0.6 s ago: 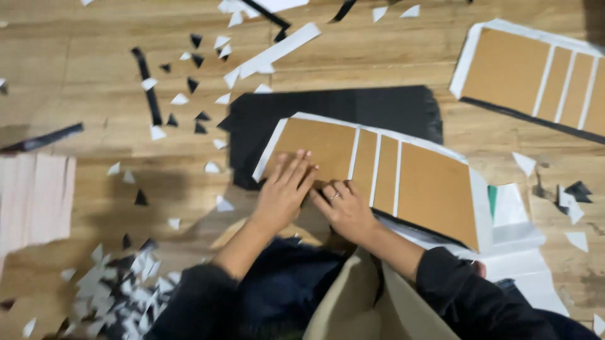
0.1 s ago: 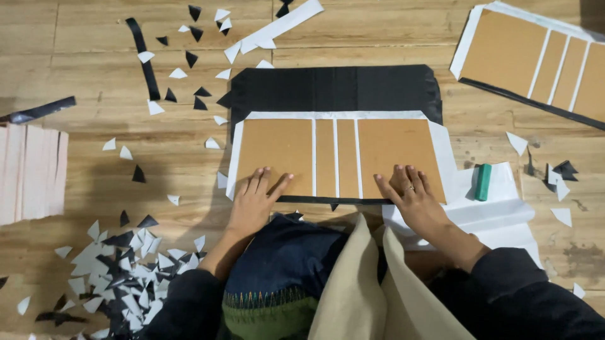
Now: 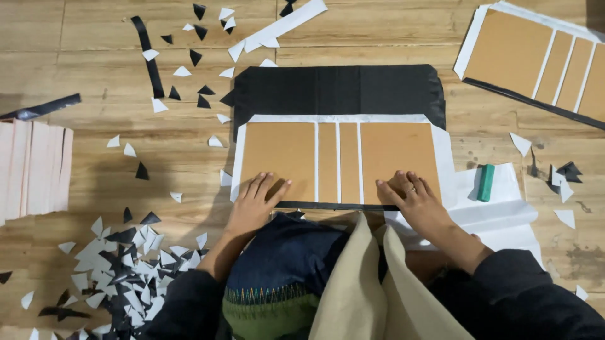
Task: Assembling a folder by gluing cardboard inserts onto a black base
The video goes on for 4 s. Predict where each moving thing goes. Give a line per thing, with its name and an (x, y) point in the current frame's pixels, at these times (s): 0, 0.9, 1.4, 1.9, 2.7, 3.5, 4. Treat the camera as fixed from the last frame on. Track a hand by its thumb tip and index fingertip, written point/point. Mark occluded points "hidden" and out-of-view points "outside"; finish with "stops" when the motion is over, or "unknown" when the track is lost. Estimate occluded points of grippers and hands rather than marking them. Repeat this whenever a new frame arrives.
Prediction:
folder cover with brown cardboard panels: (338, 161) (335, 167) (332, 165) (335, 164) (328, 132) (334, 154) (333, 165)
left hand: (276, 193)/(288, 181) (289, 213)/(282, 215) (347, 298)/(356, 281) outside (234, 154)/(228, 148) (251, 169)/(235, 163) (278, 213)/(296, 185)
right hand: (403, 198)/(383, 180) (392, 205)/(383, 197) (390, 205)/(379, 196) (394, 201)/(387, 196) (395, 169)/(405, 153) (417, 169)/(439, 166) (375, 206)/(366, 187)

